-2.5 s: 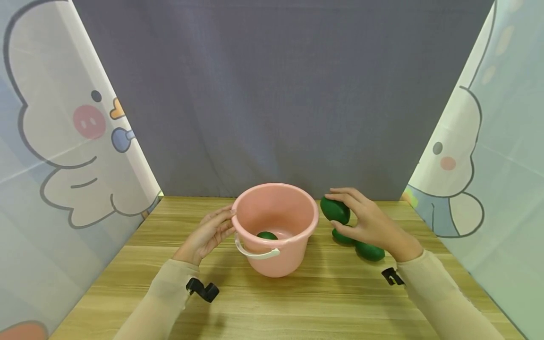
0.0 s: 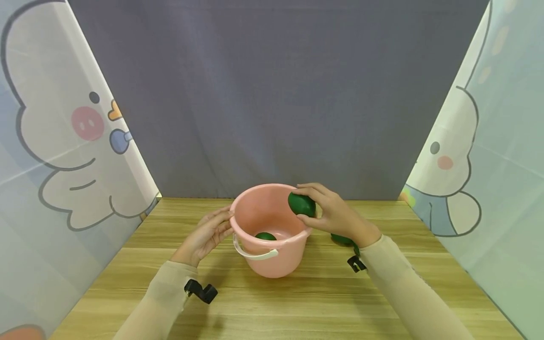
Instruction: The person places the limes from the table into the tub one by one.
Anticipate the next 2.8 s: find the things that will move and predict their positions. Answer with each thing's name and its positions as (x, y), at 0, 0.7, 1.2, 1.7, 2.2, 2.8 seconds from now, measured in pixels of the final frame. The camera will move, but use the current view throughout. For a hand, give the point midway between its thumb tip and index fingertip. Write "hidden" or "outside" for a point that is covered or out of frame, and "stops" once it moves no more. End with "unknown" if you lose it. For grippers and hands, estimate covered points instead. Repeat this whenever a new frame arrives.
green lime: (302, 205) (300, 207) (299, 207) (281, 237) stops
right hand: (296, 207) (294, 210) (293, 210) (295, 213) (300, 214) (305, 214)

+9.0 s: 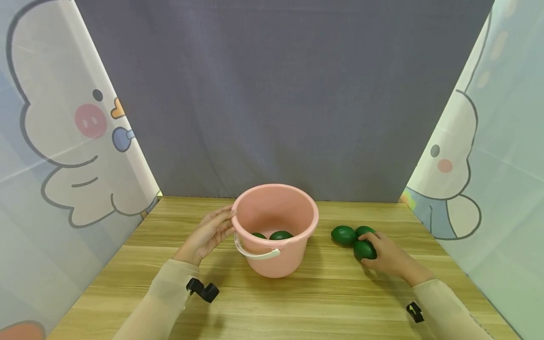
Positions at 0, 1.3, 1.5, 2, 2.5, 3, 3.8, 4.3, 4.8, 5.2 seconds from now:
green lime: (365, 250) (363, 243) (362, 242) (359, 236) (355, 232) (351, 226) (348, 221) (348, 219) (343, 213) (338, 210)
right hand: (364, 256) (360, 246) (360, 244) (357, 239) (354, 234) (351, 230) (348, 226) (348, 223) (343, 217) (337, 214)

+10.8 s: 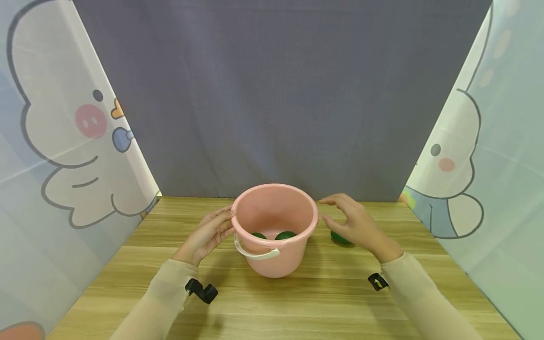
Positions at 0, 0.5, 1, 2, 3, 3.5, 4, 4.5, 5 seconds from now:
right hand: (324, 213) (333, 215) (339, 218) (343, 230) (342, 237) (340, 238) (339, 239) (340, 241) (340, 244)

